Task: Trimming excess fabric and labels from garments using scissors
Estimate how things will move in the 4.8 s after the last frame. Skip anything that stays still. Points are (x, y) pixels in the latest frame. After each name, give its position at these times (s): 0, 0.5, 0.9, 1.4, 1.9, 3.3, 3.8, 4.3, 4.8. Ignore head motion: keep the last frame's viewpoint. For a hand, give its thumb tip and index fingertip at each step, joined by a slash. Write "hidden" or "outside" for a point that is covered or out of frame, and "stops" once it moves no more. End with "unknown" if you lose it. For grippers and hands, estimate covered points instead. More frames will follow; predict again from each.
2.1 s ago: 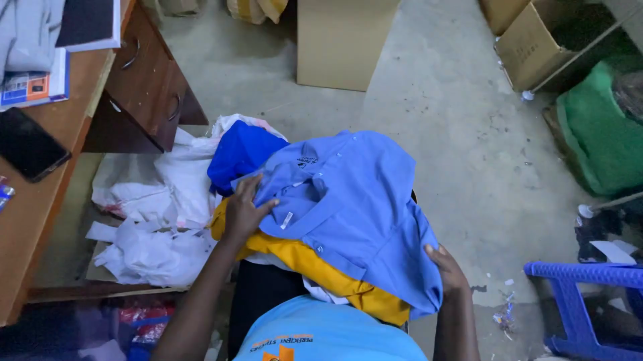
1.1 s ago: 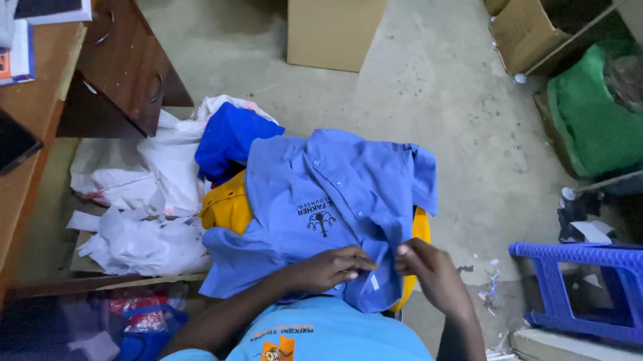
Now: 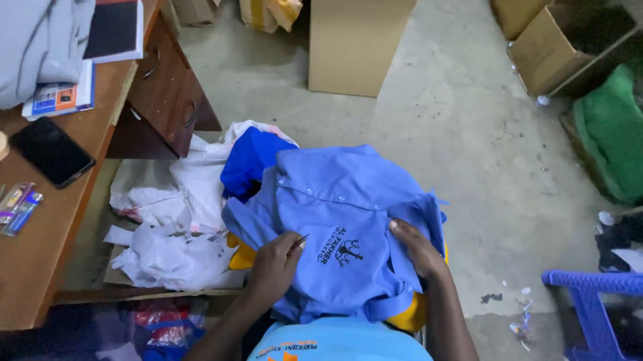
small dark thread snips: (301, 240) (373, 282) (354, 255) (359, 255) (362, 258) (363, 248) (358, 246) (361, 245) (343, 256)
left hand: (302, 244)/(301, 247) (359, 286)/(379, 285) (359, 265)/(360, 234) (359, 266)/(359, 252) (363, 267)/(365, 262) (361, 257)/(359, 245) (356, 254)/(356, 240) (358, 253)/(361, 243) (340, 264)/(342, 249)
right hand: (391, 225)/(377, 218) (389, 231)/(378, 225) (371, 238)/(368, 228) (375, 235)/(372, 228) (377, 231)/(372, 226) (373, 236)/(373, 226) (375, 233)/(374, 224) (373, 237)/(374, 226) (380, 234)/(366, 236)

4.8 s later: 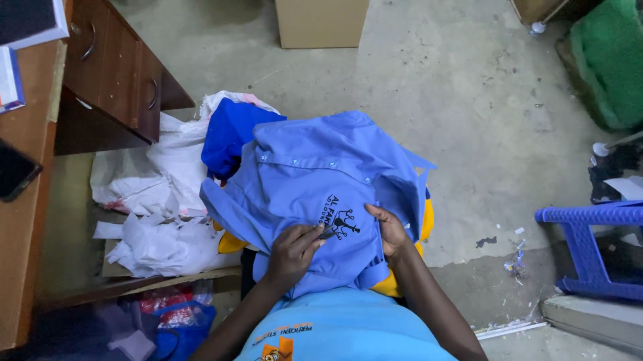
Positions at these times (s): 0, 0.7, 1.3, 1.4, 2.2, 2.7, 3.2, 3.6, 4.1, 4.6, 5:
left hand: (323, 242)/(324, 227) (331, 245)/(333, 238) (325, 238)/(325, 229) (324, 240)/(324, 228) (323, 231)/(323, 218) (327, 228)/(327, 216) (330, 235)/(331, 226) (327, 230)/(327, 217) stops

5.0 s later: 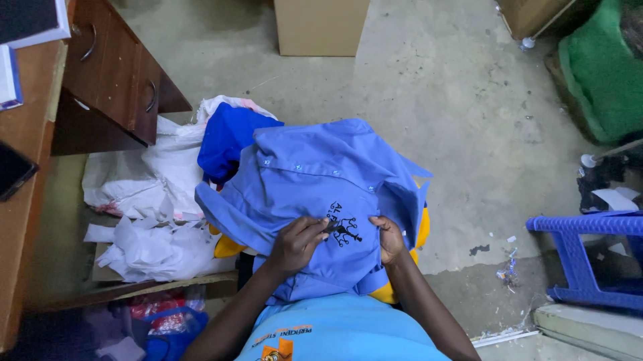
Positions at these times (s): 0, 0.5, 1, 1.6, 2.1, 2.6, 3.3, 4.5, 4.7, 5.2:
small dark thread snips: (330, 227) (324, 223) (326, 220) (327, 221) (327, 218) (322, 217) (327, 222) (316, 221) (316, 221) (321, 221)
left hand: (328, 235)/(331, 226) (322, 228)/(323, 218) (327, 225)/(327, 217) (325, 226)/(326, 218) (326, 224)/(326, 214) (320, 223)/(320, 214) (323, 229)/(325, 221) (314, 225)/(316, 215) (313, 226)/(315, 217) (316, 224)/(320, 219)
right hand: (370, 215)/(354, 217) (371, 219)/(353, 218) (373, 221)/(355, 218) (374, 221)/(355, 217) (371, 222)/(355, 217) (373, 221)/(357, 218) (373, 219)/(354, 216) (363, 234)/(346, 211) stops

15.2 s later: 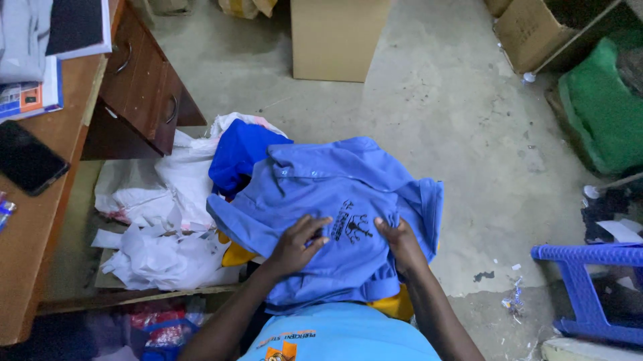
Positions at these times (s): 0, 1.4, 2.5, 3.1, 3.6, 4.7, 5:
small dark thread snips: (320, 232) (334, 222) (334, 224) (333, 223) (331, 229) (336, 228) (336, 226)
left hand: (329, 240)/(334, 219) (340, 232)/(335, 200) (335, 231)/(339, 217) (331, 227)/(336, 219) (331, 235)/(335, 225) (334, 232)/(336, 225) (333, 230)/(336, 225)
right hand: (373, 216)/(369, 210) (374, 220)/(357, 224) stops

